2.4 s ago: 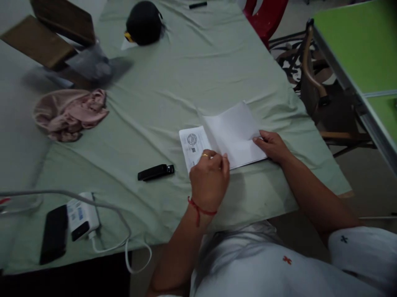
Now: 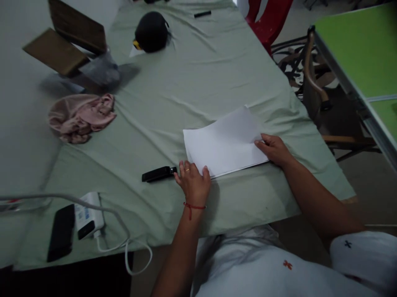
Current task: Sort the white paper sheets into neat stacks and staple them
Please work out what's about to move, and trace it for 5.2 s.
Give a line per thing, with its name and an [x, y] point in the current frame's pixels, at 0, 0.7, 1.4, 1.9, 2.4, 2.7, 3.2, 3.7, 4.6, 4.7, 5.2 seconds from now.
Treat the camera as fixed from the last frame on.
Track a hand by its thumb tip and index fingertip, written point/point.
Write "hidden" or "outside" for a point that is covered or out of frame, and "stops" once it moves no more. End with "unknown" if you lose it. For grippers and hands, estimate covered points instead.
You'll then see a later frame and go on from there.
stack of white paper sheets: [226, 146] [224, 149] [225, 146] [224, 145] [223, 141] [224, 136] [230, 147] [226, 145] [228, 141] stops
left hand: [203, 168]/[197, 165] [187, 160]/[184, 162] [245, 175]/[249, 173] [202, 174]/[191, 166] [189, 159]/[184, 156] [198, 161]/[193, 156] [205, 170]/[198, 164] [198, 162]/[193, 159] [202, 174]/[198, 167] [198, 173]/[195, 161] [200, 172]/[187, 150]
right hand: [254, 143]/[255, 147] [254, 143]/[255, 147] [253, 143]/[251, 145] [254, 142]/[255, 146] [263, 139]/[259, 137] [268, 140]/[265, 134] [257, 150]/[260, 145] [257, 143]/[260, 147] [255, 138]/[260, 143] stops

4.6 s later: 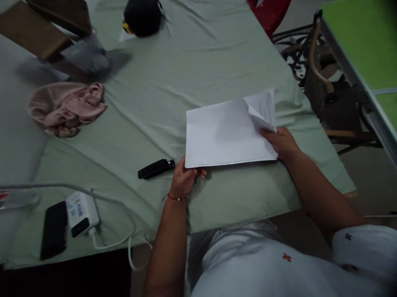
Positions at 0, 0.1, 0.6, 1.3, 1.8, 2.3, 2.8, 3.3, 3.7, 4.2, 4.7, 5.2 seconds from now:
stack of white paper sheets: [230, 134] [230, 133] [230, 133] [227, 139] [226, 136] [225, 133] [224, 157] [227, 165] [231, 170] [234, 169] stops
left hand: [202, 169]/[198, 161] [198, 168]/[194, 155] [200, 166]/[186, 144] [197, 161]/[193, 157] [193, 157]/[191, 156] [186, 154]/[182, 150] [196, 160]/[190, 156] [202, 163]/[199, 162] [206, 166]/[201, 169] [206, 166]/[200, 173] [204, 163]/[196, 174] [204, 163]/[196, 174]
right hand: [258, 131]/[263, 136] [257, 131]/[263, 137] [258, 131]/[262, 136] [260, 139]/[264, 121] [257, 140]/[254, 140] [263, 136]/[260, 136] [257, 141]/[254, 138] [246, 135]/[241, 135] [202, 149]/[197, 148] [200, 149]/[199, 150] [203, 143]/[200, 142] [197, 144]/[199, 145]

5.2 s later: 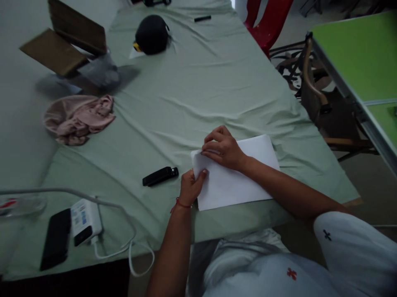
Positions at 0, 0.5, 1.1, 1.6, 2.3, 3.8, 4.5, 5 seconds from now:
stack of white paper sheets: [236, 175] [235, 175] [234, 175] [233, 173] [233, 174] [223, 146] [222, 144] [218, 136]
left hand: [206, 171]/[199, 181] [205, 170]/[198, 182] [207, 171]/[198, 182] [200, 167]/[194, 182] [192, 166]/[192, 178] [193, 166]/[186, 159] [195, 164]/[191, 158] [199, 166]/[196, 174]
right hand: [201, 153]/[202, 153] [196, 155]/[198, 155] [194, 158]/[196, 158] [197, 149]/[191, 150] [193, 151]/[194, 153] [256, 146]/[262, 137] [249, 140]/[249, 145] [250, 138]/[249, 144]

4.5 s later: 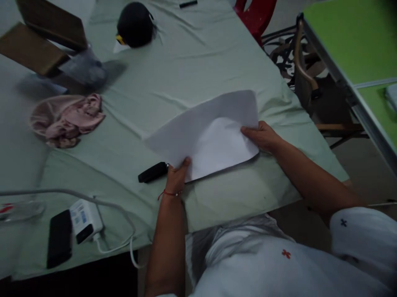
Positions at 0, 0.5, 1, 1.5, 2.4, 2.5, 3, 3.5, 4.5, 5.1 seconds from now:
stack of white paper sheets: [214, 136] [210, 128] [203, 128] [203, 128] [204, 130] [204, 129] [204, 129] [206, 133] [203, 143] [205, 141]
left hand: [189, 158]/[186, 152] [193, 159]/[191, 167] [190, 160]/[185, 165] [185, 157]/[183, 166] [190, 159]/[185, 165] [190, 159]/[185, 165] [190, 160]/[186, 167] [196, 158]/[190, 171] [179, 165]/[186, 177] [177, 165]/[183, 170]
right hand: [240, 129]/[242, 135] [241, 128]/[242, 134] [235, 136]/[249, 141] [239, 130]/[243, 138] [239, 130]/[245, 139] [239, 130]/[245, 138] [240, 129]/[245, 139] [237, 131]/[239, 137] [237, 135]/[243, 142] [240, 135]/[241, 137]

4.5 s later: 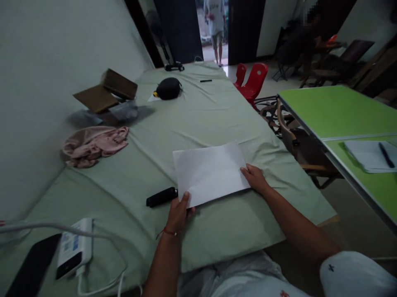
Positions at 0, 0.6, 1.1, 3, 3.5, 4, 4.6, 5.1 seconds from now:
stack of white paper sheets: [211, 172] [212, 171] [217, 173] [221, 180] stops
left hand: [189, 191]/[191, 205] [188, 190]/[189, 197] [188, 191]/[185, 186] [193, 195]/[196, 186] [187, 195]/[187, 188] [193, 195]/[191, 187] [198, 196]/[201, 184] [198, 196]/[201, 184]

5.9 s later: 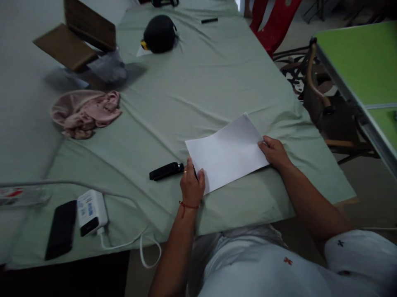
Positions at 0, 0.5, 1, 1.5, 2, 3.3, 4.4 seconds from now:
left hand: [201, 169]/[190, 156] [195, 169]/[194, 162] [197, 169]/[198, 159] [199, 169]/[201, 160] [204, 173]/[208, 169] [198, 169]/[192, 162] [203, 170]/[195, 159]

